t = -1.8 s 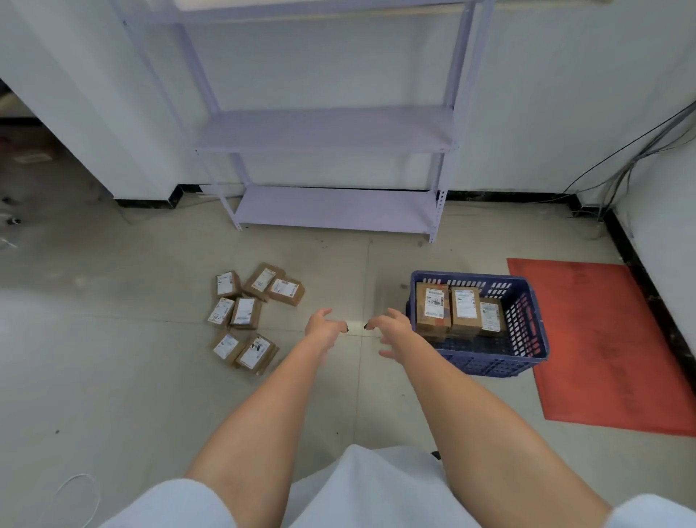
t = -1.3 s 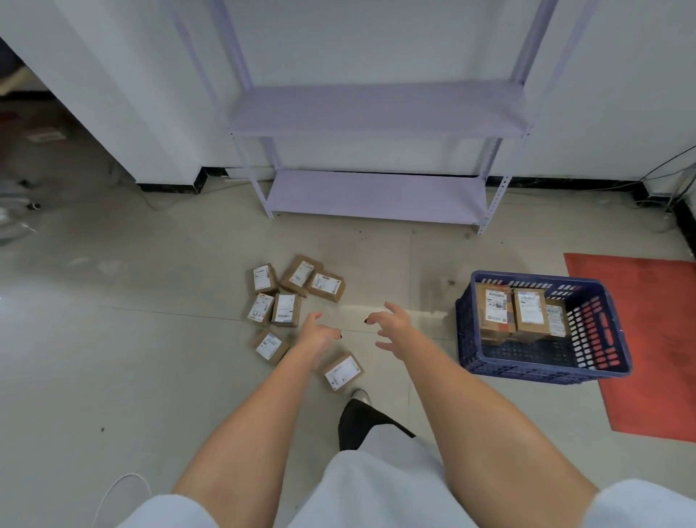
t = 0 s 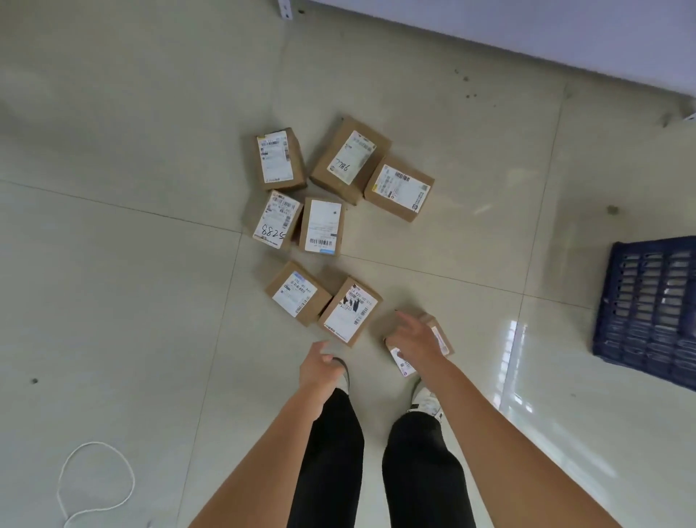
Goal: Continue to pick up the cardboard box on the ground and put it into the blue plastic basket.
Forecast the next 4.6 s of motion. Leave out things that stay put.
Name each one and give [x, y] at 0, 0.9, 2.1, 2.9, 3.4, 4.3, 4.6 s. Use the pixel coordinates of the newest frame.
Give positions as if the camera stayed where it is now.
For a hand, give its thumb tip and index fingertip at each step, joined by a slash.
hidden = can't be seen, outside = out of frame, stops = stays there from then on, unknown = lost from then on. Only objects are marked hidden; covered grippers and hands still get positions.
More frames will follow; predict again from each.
cardboard box with black-scribbled label: [350, 311] [362, 328] outside outside outside outside outside
left hand: [341, 365]/[329, 341] [358, 347]/[344, 336] outside outside outside outside outside
right hand: [385, 341]/[393, 312] [378, 329]/[388, 301] outside outside outside outside outside

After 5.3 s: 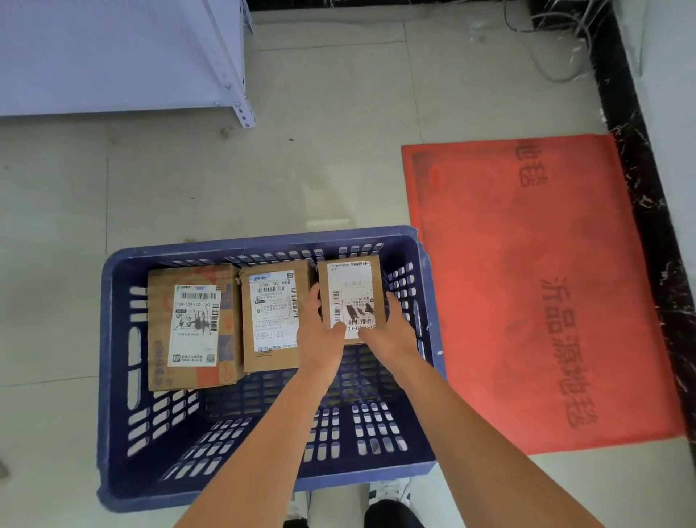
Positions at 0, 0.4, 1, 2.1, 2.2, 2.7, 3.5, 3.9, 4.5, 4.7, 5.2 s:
cardboard box with wide white label: outside outside outside outside outside outside outside outside [133, 379] [196, 399] [222, 426]
left hand: [339, 321]/[316, 283] [296, 397]/[271, 314] outside outside outside outside outside outside outside/[21, 383] [99, 440]/[109, 406] [161, 451]/[157, 424]
right hand: [359, 325]/[381, 292] [339, 402]/[367, 320] outside outside outside outside outside outside [128, 407]/[169, 375] [208, 422]/[226, 396] [241, 447]/[255, 419]

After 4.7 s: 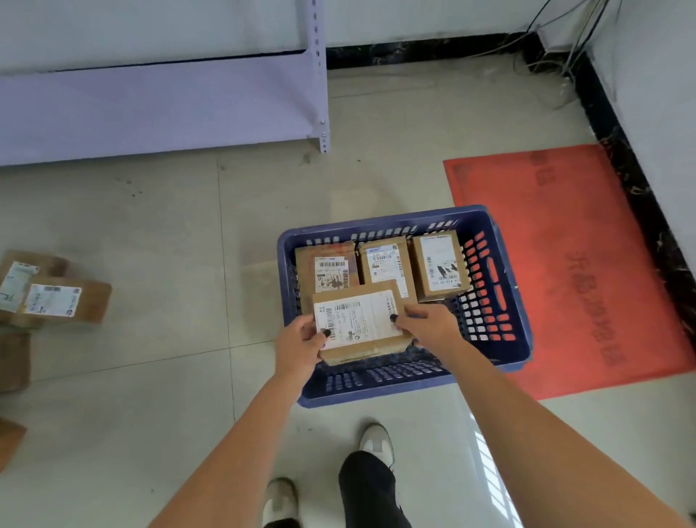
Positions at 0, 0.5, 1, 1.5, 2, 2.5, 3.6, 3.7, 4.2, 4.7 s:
cardboard box with wide white label: [361, 321] [355, 360] [346, 359] [343, 360] [341, 360] [341, 358] stops
left hand: [323, 335]/[318, 319] [331, 366]/[319, 352] [328, 354]/[314, 353] [333, 352]/[311, 356] [330, 352]/[307, 355] [334, 359]/[304, 356] [325, 360]/[320, 352] [315, 363]/[312, 353] [32, 395]/[41, 367] outside
right hand: [394, 317]/[393, 308] [383, 363]/[384, 348] [370, 357]/[369, 351] [358, 356]/[366, 345] [358, 350]/[368, 347] [360, 351]/[369, 344] [357, 361]/[364, 351] [354, 363]/[359, 353] [83, 385]/[121, 339] outside

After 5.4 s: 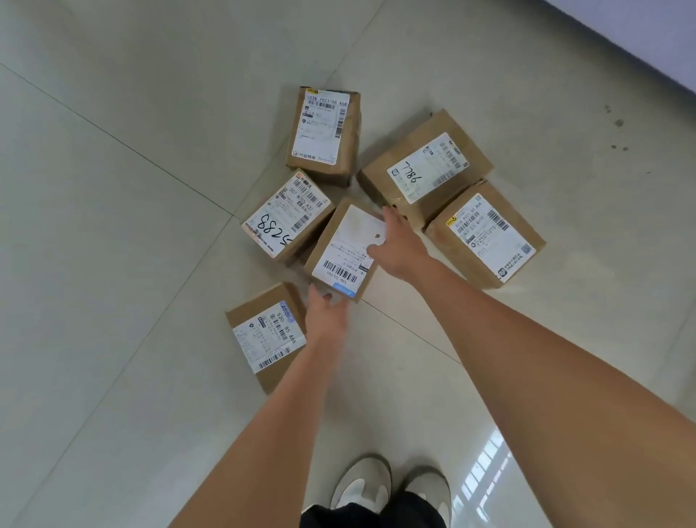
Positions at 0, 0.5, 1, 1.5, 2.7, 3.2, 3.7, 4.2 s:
cardboard box with blue-tabbed barcode label: [348, 249] [405, 287] outside outside outside outside outside outside
left hand: [341, 300]/[321, 283] [392, 340]/[367, 281] outside outside outside outside outside outside
right hand: [370, 247]/[384, 207] [463, 304]/[480, 268] outside unknown

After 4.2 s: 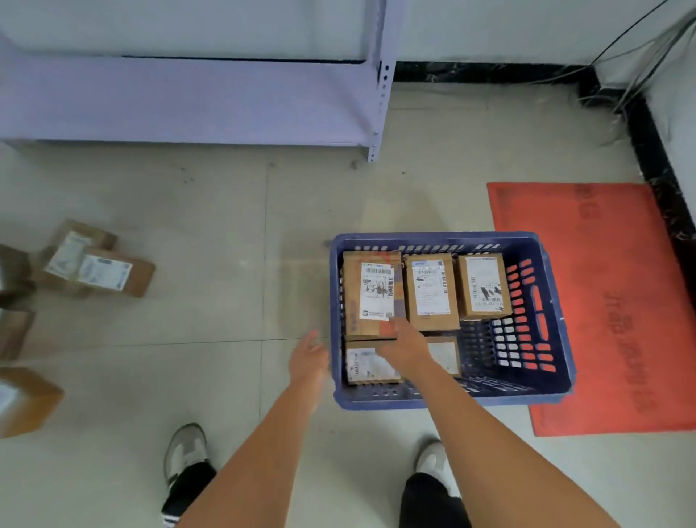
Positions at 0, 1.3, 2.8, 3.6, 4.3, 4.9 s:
cardboard box with yellow-cornered label: [112, 273] [112, 273] [383, 270] [529, 359] [502, 344] [490, 345]
left hand: [321, 353]/[318, 332] [110, 307]/[101, 302] [402, 309]/[363, 266] [546, 392]/[510, 354] [499, 366]/[480, 343] [491, 363]/[476, 346]
right hand: [378, 348]/[389, 316] [114, 272]/[130, 244] [411, 295]/[411, 271] [565, 387]/[551, 374] [523, 360]/[522, 355] [498, 359]/[513, 341]

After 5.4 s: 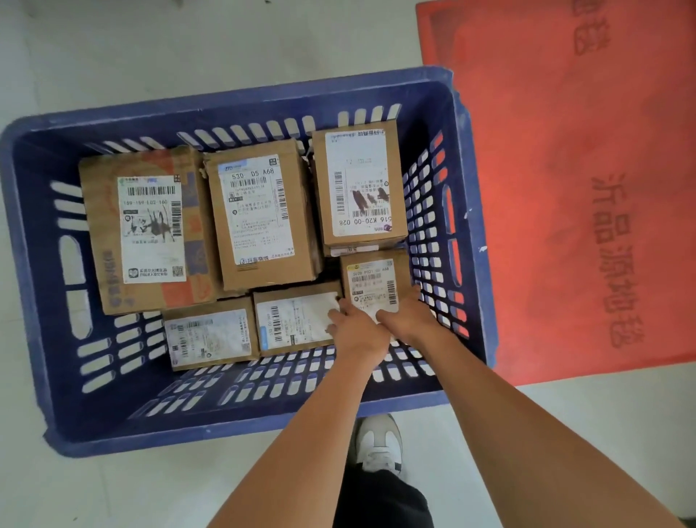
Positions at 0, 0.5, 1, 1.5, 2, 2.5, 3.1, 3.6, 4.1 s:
left hand: [376, 319]/[341, 297] [359, 310]/[347, 290] [301, 322]/[288, 275] outside outside outside outside outside outside
right hand: [377, 311]/[405, 281] [389, 313]/[419, 280] [341, 336]/[358, 277] outside outside outside outside outside outside

